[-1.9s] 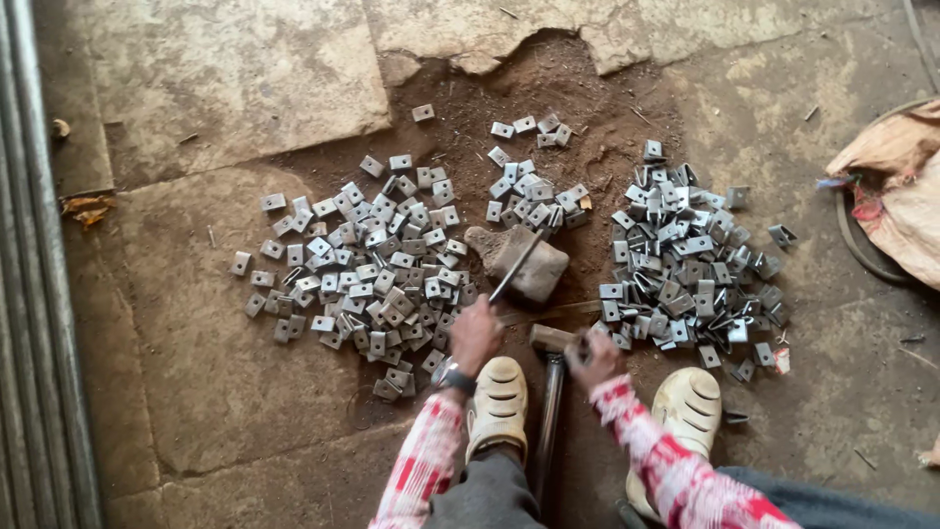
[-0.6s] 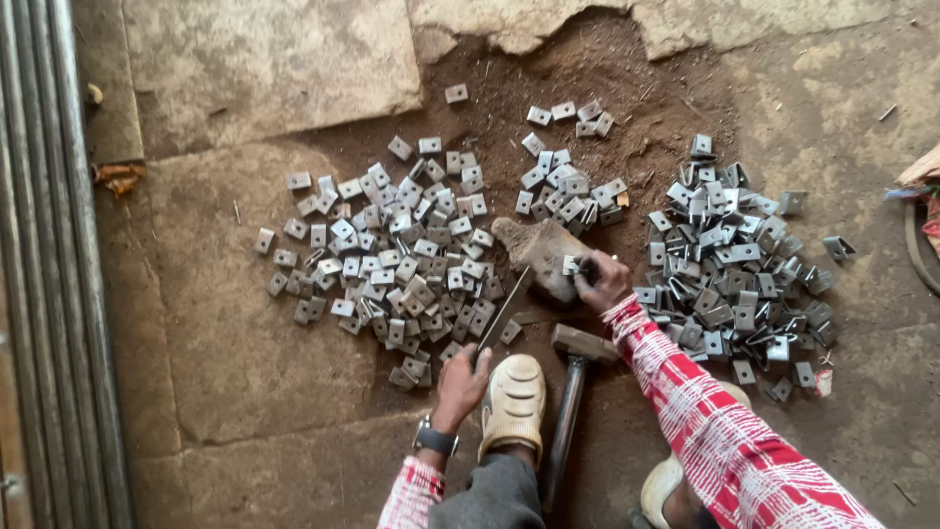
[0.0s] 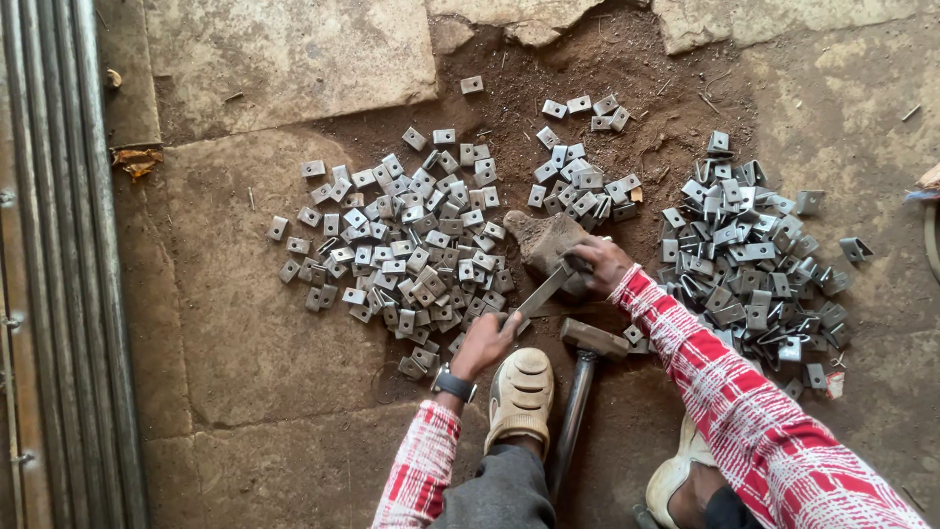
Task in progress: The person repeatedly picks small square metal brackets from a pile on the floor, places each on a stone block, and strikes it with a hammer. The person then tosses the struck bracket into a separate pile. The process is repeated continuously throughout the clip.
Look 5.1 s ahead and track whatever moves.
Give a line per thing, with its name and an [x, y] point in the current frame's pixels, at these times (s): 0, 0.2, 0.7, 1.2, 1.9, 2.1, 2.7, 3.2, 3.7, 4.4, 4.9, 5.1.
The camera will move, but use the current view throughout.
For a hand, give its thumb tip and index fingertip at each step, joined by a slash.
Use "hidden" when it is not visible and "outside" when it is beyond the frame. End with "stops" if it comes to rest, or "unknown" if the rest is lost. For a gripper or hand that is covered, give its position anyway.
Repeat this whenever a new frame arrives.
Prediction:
steel-handled hammer: [582, 379] [582, 379] [582, 379] [602, 387] [686, 243] [631, 285] [607, 283] [662, 262] [708, 263] [626, 290] [594, 401] [576, 401]
flat metal bar: [539, 295] [538, 291] [541, 292] [545, 292] [546, 291] [547, 297] [542, 292] [545, 294] [546, 297] [548, 297] [556, 271] [557, 250]
small square metal bracket: [570, 264] [564, 264] [571, 266] [571, 268] [573, 267] [573, 271] [567, 266] [572, 268] [572, 272] [575, 272] [587, 238] hidden
left hand: [518, 316]/[516, 334] [512, 305]/[511, 331] [516, 303]/[506, 329] [520, 307]/[502, 320] [522, 306]/[506, 323] [524, 307]/[502, 318] [522, 302]/[506, 324] [524, 304]/[506, 322] [523, 308]/[507, 327] [525, 309]/[509, 327] [533, 306]/[519, 310] [534, 296]/[526, 293]
right hand: [576, 267]/[570, 251] [579, 272]/[562, 250] [600, 347]/[626, 344] [580, 381]/[584, 378] [605, 295]/[629, 256] [606, 300]/[637, 259] [601, 317]/[625, 278] [613, 284]/[636, 262] [646, 288]/[683, 253] [618, 297]/[646, 270] [574, 406]/[607, 372] [589, 393]/[605, 378]

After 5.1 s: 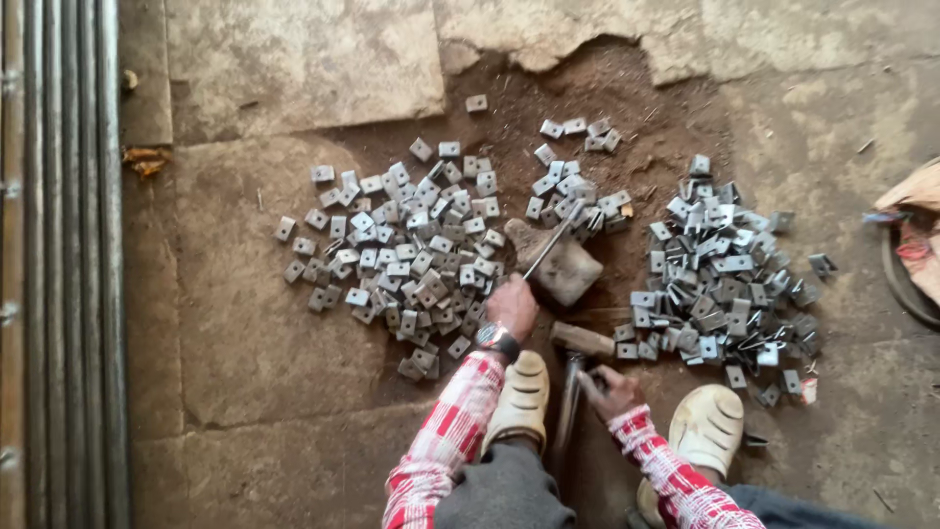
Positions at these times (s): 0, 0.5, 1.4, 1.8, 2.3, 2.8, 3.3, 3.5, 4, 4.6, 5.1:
steel-handled hammer: [571, 382] [577, 354] [577, 354] [577, 354] [577, 354] [577, 354] [577, 354] [577, 354] [577, 354] [599, 360] [863, 234]
flat metal bar: [548, 245] [520, 284] [504, 299] [525, 291] [527, 286] [526, 284] [536, 277] stops
left hand: [527, 289]/[519, 287] [496, 323]/[497, 333] [491, 334]/[491, 346] [508, 322]/[500, 331] [505, 313]/[503, 339] [504, 313]/[498, 325] [513, 291]/[514, 316] [518, 285]/[503, 318] [518, 284]/[496, 304] stops
right hand: [580, 382]/[594, 368] [656, 238]/[670, 224] [676, 218]/[664, 226] [577, 246]/[576, 253] [575, 243]/[581, 229] [574, 262]/[575, 243] [574, 268]/[555, 243] [580, 270]/[554, 243] [583, 350]/[617, 340] [573, 358]/[571, 359] [680, 275]/[702, 244]

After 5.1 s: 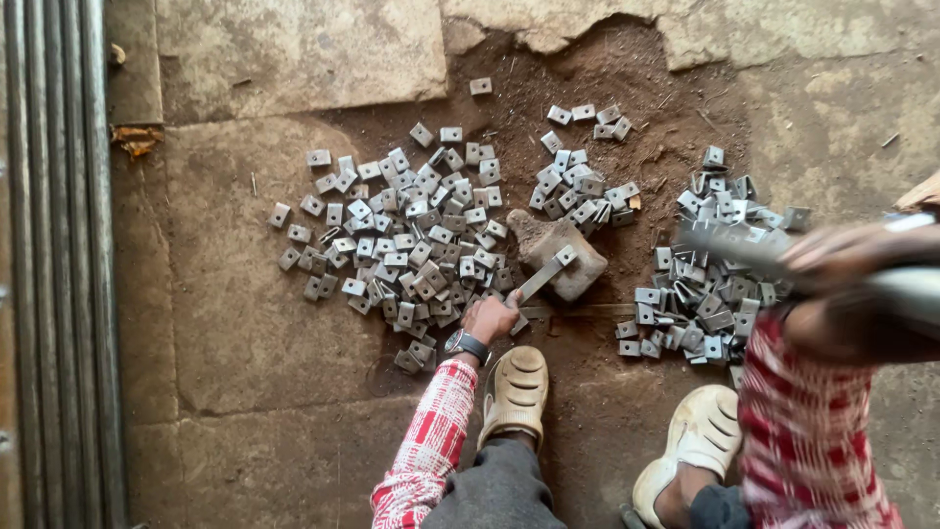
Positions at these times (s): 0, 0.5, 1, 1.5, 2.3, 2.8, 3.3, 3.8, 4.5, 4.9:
steel-handled hammer: [881, 287] [645, 244] [601, 271] [717, 240] [598, 272] [602, 273] [585, 383] [570, 369] stops
flat metal bar: [539, 279] [538, 281] [538, 279] [539, 284] [534, 283] [538, 283] [550, 258] [541, 256] [512, 299] [525, 291]
small square metal bracket: [566, 256] [563, 257] [561, 256] [565, 260] [559, 260] [564, 258] [580, 226] hidden hidden hidden
left hand: [518, 289]/[497, 306] [516, 294]/[498, 308] [517, 290]/[498, 307] [519, 296]/[501, 315] [517, 294]/[500, 307] [519, 294]/[500, 312] [527, 291]/[518, 300] [518, 297]/[509, 303] [487, 343]/[491, 346] [496, 322]/[495, 326]
right hand: [681, 298]/[706, 266] [619, 275]/[656, 236] [600, 286]/[622, 266] [637, 257]/[669, 234] [595, 305]/[619, 269] [601, 296]/[613, 271] [570, 395]/[590, 376] [614, 328]/[619, 328] [636, 277]/[665, 275] [611, 266]/[615, 245]

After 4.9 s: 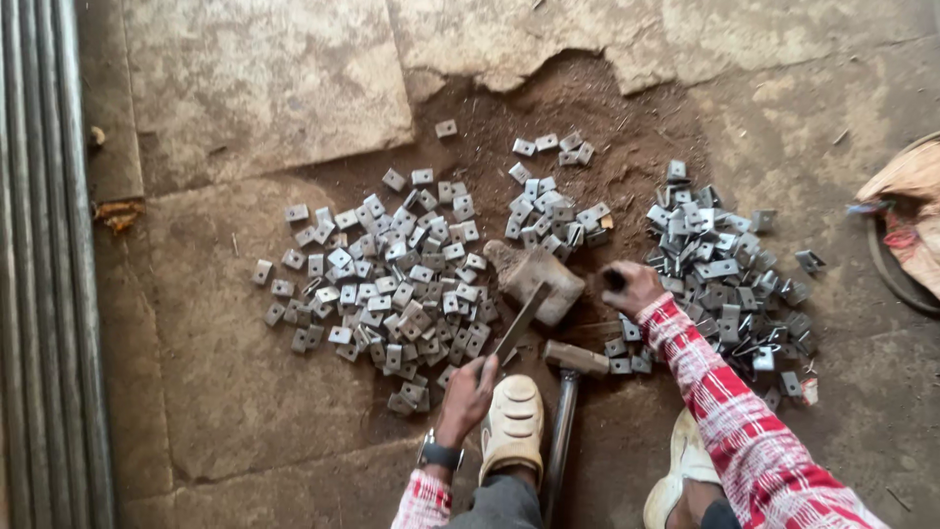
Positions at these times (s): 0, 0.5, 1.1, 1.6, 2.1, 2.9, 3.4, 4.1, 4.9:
steel-handled hammer: [567, 398] [567, 398] [567, 398] [583, 402] [736, 281] [724, 207] [628, 251] [632, 243] [602, 279]
flat metal bar: [519, 325] [532, 314] stops
small square metal bracket: [611, 279] [561, 284] [554, 287] stops
left hand: [492, 358]/[492, 362] [509, 332]/[504, 363] stops
right hand: [602, 293]/[604, 273] [569, 290]/[554, 272] [581, 305]/[590, 288] [567, 415]/[579, 409] [629, 333]/[655, 299] [643, 252]/[676, 225] [617, 291]/[637, 267] [609, 287]/[640, 252] [582, 308]/[606, 279]

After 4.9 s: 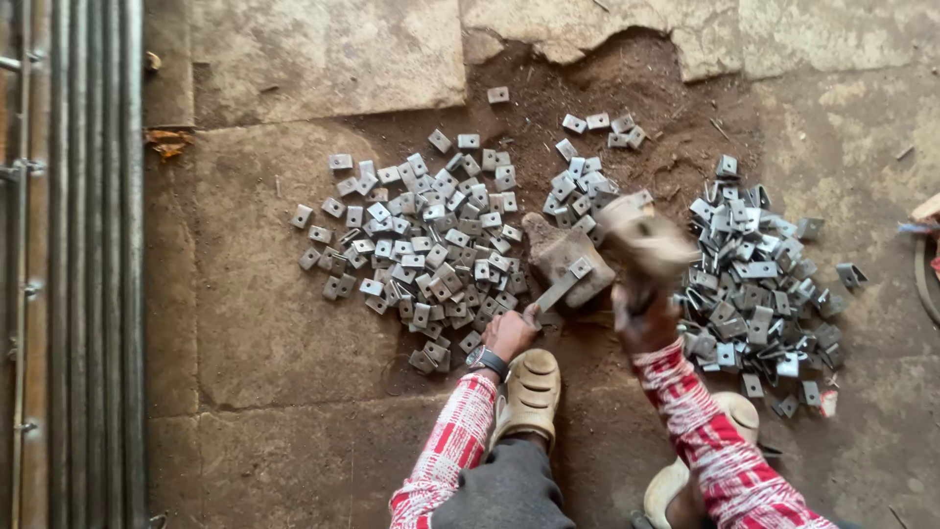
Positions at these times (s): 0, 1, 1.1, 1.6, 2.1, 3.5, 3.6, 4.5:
steel-handled hammer: [643, 264] [590, 381] [590, 376] [590, 376] [590, 376] [590, 376] [590, 376] [605, 383]
flat metal bar: [554, 292] [558, 247] [560, 223] [535, 311] [515, 313] [554, 286] stops
small square metal bracket: [580, 267] [581, 209] hidden hidden hidden hidden hidden hidden
small square metal bracket: hidden hidden hidden hidden [618, 265] [581, 262] [579, 262] [586, 265]
left hand: [534, 304]/[521, 325] [538, 290]/[533, 297] [541, 276]/[537, 282] [519, 349]/[517, 342] [495, 359]/[499, 347] [528, 298]/[524, 322] [530, 293]/[522, 322] [539, 297]/[520, 315]
right hand: [610, 292]/[640, 265] [604, 368]/[615, 368] [613, 355]/[625, 351] [664, 279]/[676, 258] [622, 272]/[626, 254] [593, 270]/[582, 250] [595, 272]/[578, 251] [581, 384]/[591, 381]

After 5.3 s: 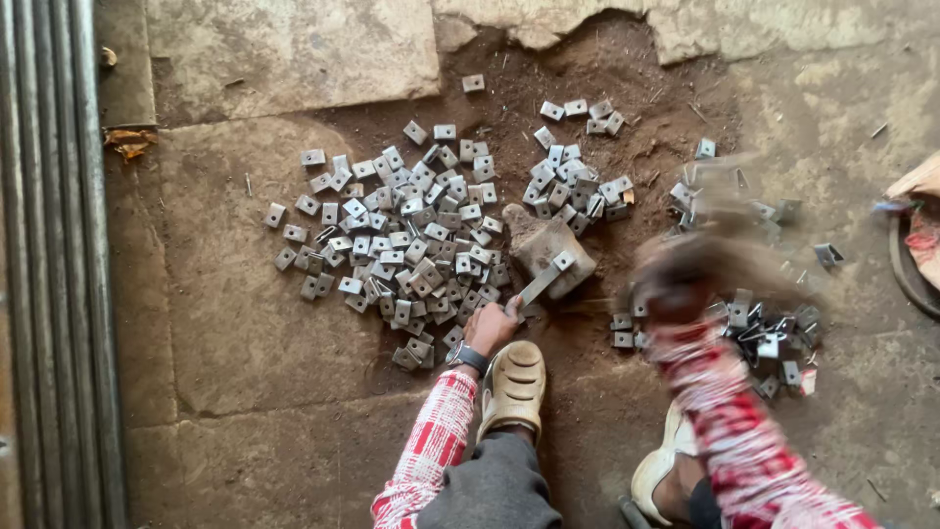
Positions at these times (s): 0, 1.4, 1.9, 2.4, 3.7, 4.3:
steel-handled hammer: [712, 250] [601, 269] [662, 249] [659, 248] [579, 370] [579, 370]
flat metal bar: [536, 285] [538, 283] [539, 282] [540, 283] [515, 284] [485, 302]
left hand: [519, 295]/[504, 315] [517, 294]/[500, 313] [520, 292]/[503, 312] [521, 293]/[503, 312] [493, 319]/[491, 323] [462, 345]/[472, 337]
right hand: [601, 283]/[625, 256] [602, 294]/[630, 263] [623, 272]/[657, 248] [625, 273]/[656, 253] [678, 223]/[690, 230] [717, 143]/[712, 139]

